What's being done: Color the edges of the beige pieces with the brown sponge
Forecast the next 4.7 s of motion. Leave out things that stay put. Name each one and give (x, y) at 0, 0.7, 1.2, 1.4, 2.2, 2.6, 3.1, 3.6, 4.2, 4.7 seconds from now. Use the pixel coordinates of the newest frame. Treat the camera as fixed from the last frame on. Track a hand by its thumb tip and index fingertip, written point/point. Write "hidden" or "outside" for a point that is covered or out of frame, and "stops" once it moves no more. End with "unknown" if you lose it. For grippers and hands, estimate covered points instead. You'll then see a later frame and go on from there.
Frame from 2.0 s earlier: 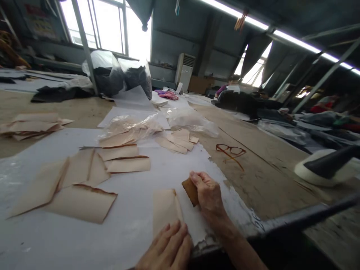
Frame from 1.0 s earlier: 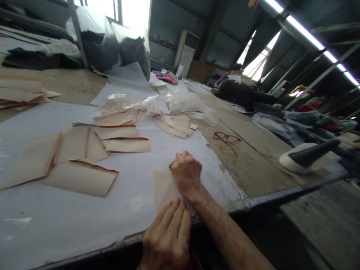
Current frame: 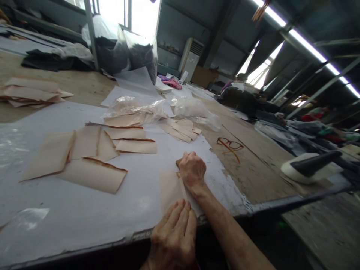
brown sponge: (178, 163) (178, 173) (181, 184) (177, 174) (178, 169) (180, 180) (181, 185) (189, 178) (186, 180) (186, 162)
right hand: (188, 152)/(189, 157) (184, 160)/(186, 164) (189, 167)/(189, 173) (184, 162)/(185, 167) (188, 156)/(188, 161) (186, 167)/(186, 172) (189, 165)/(188, 173) (192, 160)/(190, 169) (191, 161)/(189, 170) (193, 152)/(191, 159)

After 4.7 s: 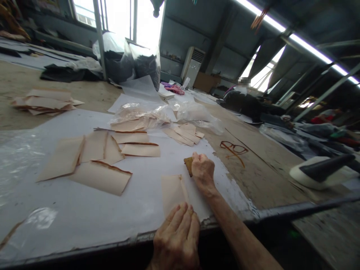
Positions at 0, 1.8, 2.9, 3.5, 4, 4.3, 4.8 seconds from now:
brown sponge: (188, 165) (181, 168) (184, 190) (185, 186) (191, 175) (179, 175) (181, 183)
right hand: (195, 155)/(193, 162) (188, 156)/(189, 161) (191, 169)/(192, 176) (193, 167)/(193, 174) (196, 161)/(194, 170) (186, 164)/(186, 169) (187, 167)/(188, 174)

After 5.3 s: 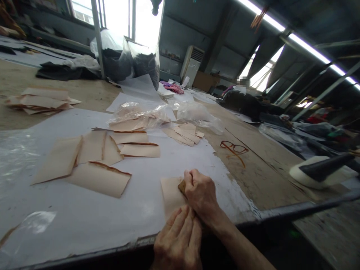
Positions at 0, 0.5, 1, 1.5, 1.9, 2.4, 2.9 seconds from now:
brown sponge: (182, 187) (185, 182) (187, 175) (186, 168) (175, 168) (170, 169) (175, 173)
right hand: (190, 167)/(190, 174) (191, 163)/(191, 170) (191, 159)/(190, 166) (191, 157)/(190, 164) (182, 155)/(183, 160) (178, 155)/(179, 159) (179, 159)/(181, 164)

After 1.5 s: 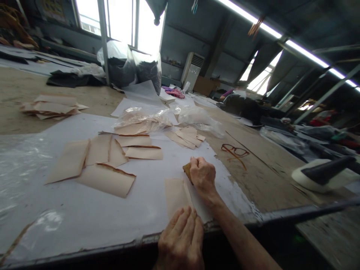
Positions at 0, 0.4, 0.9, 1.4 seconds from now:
brown sponge: (187, 171) (176, 171) (172, 171) (177, 176)
right hand: (192, 160)/(191, 167) (183, 158)/(184, 163) (179, 158)/(181, 162) (181, 162)/(182, 167)

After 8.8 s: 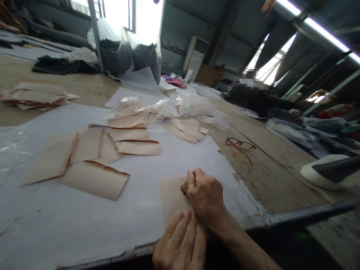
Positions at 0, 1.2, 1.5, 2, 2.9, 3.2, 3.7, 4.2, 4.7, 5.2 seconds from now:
brown sponge: (184, 188) (183, 185) (189, 170) (182, 169) (185, 186) (188, 167) (180, 168) (178, 169) (179, 174) (180, 184)
left hand: (193, 241)/(206, 227) (191, 245)/(205, 225) (192, 242)/(205, 227) (191, 244)/(206, 227) (196, 241)/(206, 226) (199, 236)/(205, 227) (196, 233)/(205, 226) (194, 234)/(204, 226) stops
right hand: (191, 169)/(191, 176) (188, 167)/(189, 173) (194, 156)/(193, 164) (191, 156)/(191, 163) (190, 168)/(190, 175) (194, 154)/(193, 161) (188, 154)/(189, 159) (184, 157)/(186, 162) (182, 161)/(183, 166) (184, 164)/(185, 171)

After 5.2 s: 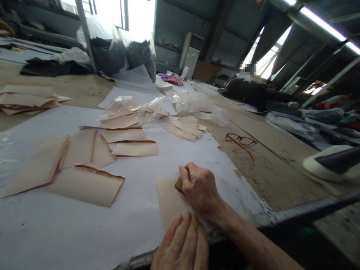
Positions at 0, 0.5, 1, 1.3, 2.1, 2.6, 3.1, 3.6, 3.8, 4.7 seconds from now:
brown sponge: (179, 184) (186, 184) (172, 165) (186, 163) (169, 158) (176, 182) (177, 157) (196, 167) stops
beige rectangular piece: (174, 205) (176, 207) (178, 208) (180, 209) (179, 210) (178, 210) (181, 213) (206, 227) (196, 223) (182, 220)
left hand: (194, 243)/(203, 227) (198, 239)/(205, 228) (198, 238)/(207, 231) (200, 243)/(210, 233) (202, 240)/(208, 228) (200, 246)/(211, 231) (203, 249)/(212, 241) (197, 246)/(205, 237) (179, 202)/(163, 183) (192, 219)/(195, 191)
right hand: (183, 163)/(185, 171) (190, 162)/(190, 172) (179, 151)/(181, 155) (193, 149)/(191, 157) (177, 146)/(178, 149) (187, 161)/(187, 168) (187, 145)/(187, 150) (200, 151)/(198, 161) (201, 151)/(199, 161) (198, 151)/(195, 161)

